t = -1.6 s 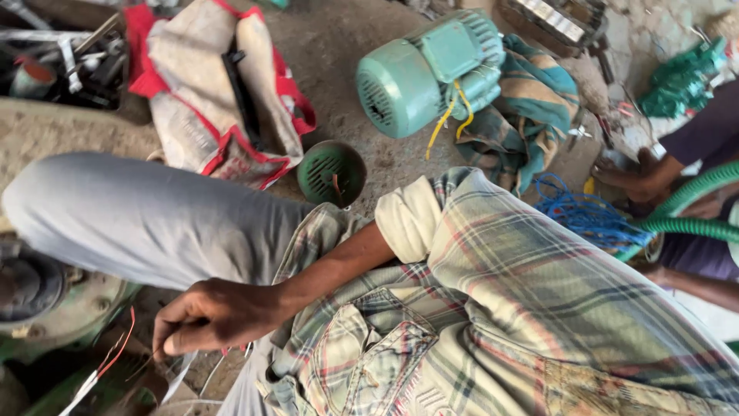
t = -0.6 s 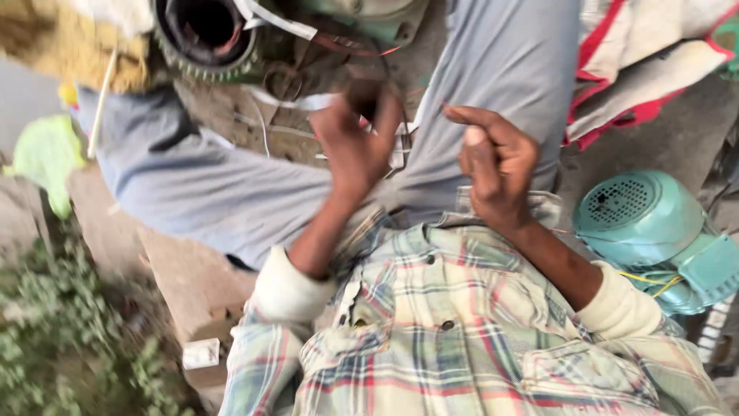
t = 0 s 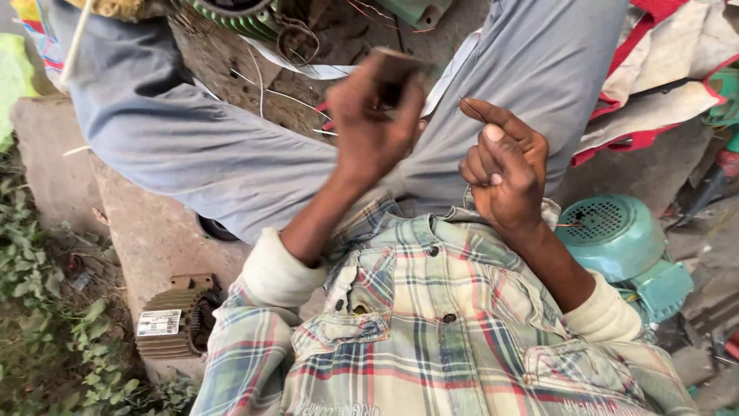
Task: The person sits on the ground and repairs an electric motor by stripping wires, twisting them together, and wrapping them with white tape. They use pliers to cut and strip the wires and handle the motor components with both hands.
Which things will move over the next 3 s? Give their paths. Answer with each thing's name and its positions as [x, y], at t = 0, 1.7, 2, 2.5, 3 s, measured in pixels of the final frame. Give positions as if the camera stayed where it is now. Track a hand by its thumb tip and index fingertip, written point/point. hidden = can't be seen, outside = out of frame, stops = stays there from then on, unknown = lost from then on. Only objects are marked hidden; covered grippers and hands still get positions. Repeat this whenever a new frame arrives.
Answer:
flat dark scraper blade: [398, 69] [387, 101] [375, 87] [378, 91] [382, 100]
left hand: [429, 101]/[424, 96] [380, 86]/[373, 80] [381, 91]/[374, 89] [384, 92]/[385, 87] [385, 90]/[387, 90]
right hand: [493, 129]/[467, 102] [442, 87]/[420, 71] [437, 105]/[411, 83] [428, 111]/[403, 91] [428, 112]/[402, 92]

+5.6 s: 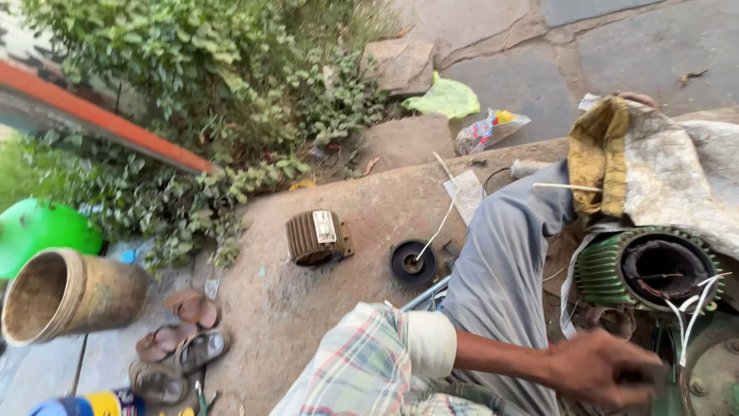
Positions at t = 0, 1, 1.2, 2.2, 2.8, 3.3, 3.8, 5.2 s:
flat dark scraper blade: [647, 376] [624, 373] [637, 399] outside outside outside outside outside
left hand: [641, 400]/[658, 381] outside outside outside outside outside outside outside

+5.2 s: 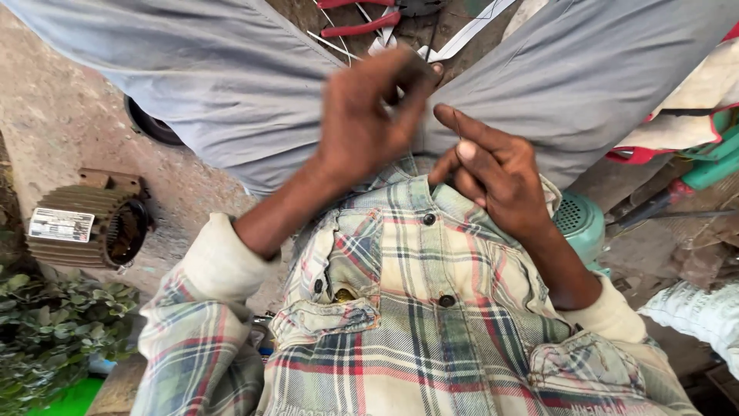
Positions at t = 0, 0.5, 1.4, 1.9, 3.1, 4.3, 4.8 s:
flat dark scraper blade: [413, 72] [429, 104] [406, 70] [382, 56] [410, 100] [396, 81] [379, 73]
thin copper wire: [460, 136] [462, 134] hidden hidden [446, 130] [458, 113] [465, 113]
left hand: [441, 88]/[442, 84] [433, 117]/[436, 109] [435, 91]/[434, 73] [420, 92]/[425, 78] [412, 92]/[409, 82] [412, 86]/[409, 71] [398, 82]/[394, 70]
right hand: [467, 146]/[443, 113] [468, 140]/[447, 122] [475, 129]/[454, 91] [472, 130]/[448, 93] [455, 140]/[431, 104] [465, 127]/[440, 90] [468, 118]/[450, 103]

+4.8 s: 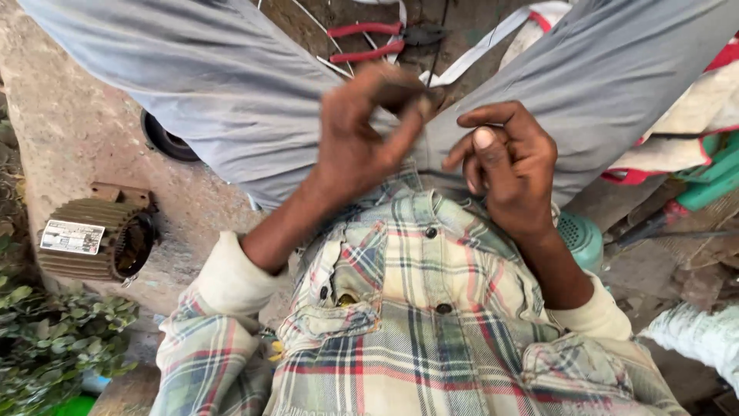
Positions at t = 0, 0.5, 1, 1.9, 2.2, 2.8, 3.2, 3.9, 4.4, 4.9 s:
flat dark scraper blade: [401, 89] [435, 112] [459, 133] [450, 105] [453, 102] [456, 103] [438, 80] [434, 98] [432, 99] [427, 98]
thin copper wire: [479, 126] [482, 135] [487, 151] [470, 130] [483, 124] [503, 105] [489, 117] [460, 130] stops
left hand: [418, 97]/[415, 87] [446, 132]/[445, 122] [459, 122]/[462, 108] [448, 133]/[450, 123] [463, 124]/[467, 116] [477, 107]/[483, 96] [460, 93]/[461, 83] [450, 113]/[459, 105] [449, 117]/[456, 104] [440, 117]/[444, 102]
right hand: [482, 130]/[465, 116] [495, 140]/[472, 125] [497, 157]/[473, 128] [485, 142]/[477, 132] [499, 129]/[494, 116] [506, 116]/[511, 109] [498, 131]/[478, 108] [464, 141]/[458, 110] [460, 142]/[450, 114] [466, 144]/[451, 116]

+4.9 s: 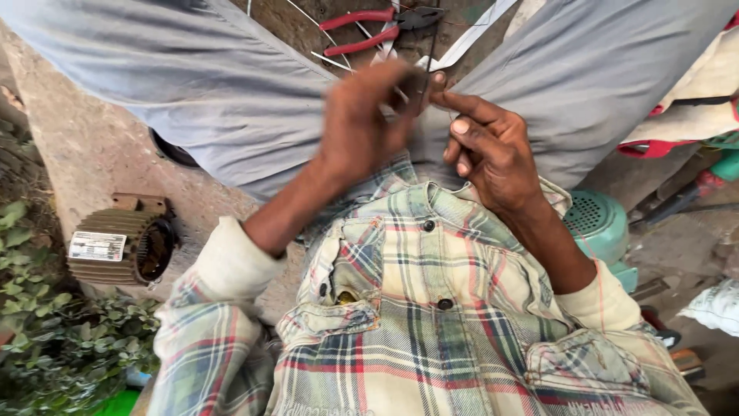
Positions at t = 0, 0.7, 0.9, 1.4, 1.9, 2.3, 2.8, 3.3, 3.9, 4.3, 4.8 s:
flat dark scraper blade: [410, 81] [430, 91] [422, 81] [421, 88] [413, 88] [396, 59] [412, 71] [413, 77] [441, 86] [448, 78] [484, 139]
thin copper wire: [451, 117] [457, 120] [454, 118] [456, 121] [454, 124] [453, 124] [454, 121] [456, 117] [480, 110] [483, 114] [487, 125]
left hand: [426, 100]/[427, 84] [426, 91]/[425, 81] [427, 90]/[430, 83] [428, 99]/[428, 85] [426, 91]/[428, 72] [426, 90]/[424, 73] [439, 93]/[433, 88] [433, 90]/[433, 81] [462, 116]/[463, 102] [464, 104]/[465, 90] [455, 143]/[471, 112]
right hand: [459, 127]/[443, 99] [460, 130]/[444, 99] [460, 128]/[443, 98] [463, 130]/[444, 105] [465, 137]/[443, 101] [465, 133]/[442, 106] [464, 131]/[443, 105] [465, 124]/[450, 117] [501, 108]/[490, 97] [497, 119]/[487, 109] [475, 133]/[459, 124]

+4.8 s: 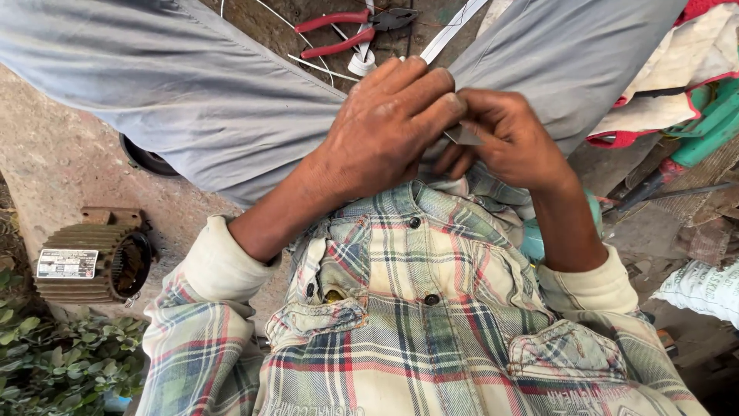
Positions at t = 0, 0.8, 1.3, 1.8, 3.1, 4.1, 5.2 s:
flat dark scraper blade: [462, 134] [429, 76] [431, 69] hidden hidden [398, 12] [458, 57]
thin copper wire: [464, 120] [479, 90] [472, 90] hidden hidden [492, 79] [501, 117]
left hand: [433, 138]/[447, 107] [438, 87]/[450, 64] [445, 61]/[444, 52] [431, 81]/[425, 56] [407, 59]/[405, 37] [452, 37]/[439, 29] [475, 92]/[467, 79]
right hand: [452, 129]/[437, 120] [488, 92]/[461, 81] [481, 93]/[459, 63] [474, 104]/[454, 77] [445, 99]/[433, 84] [500, 85]/[477, 59] [519, 123]/[486, 90]

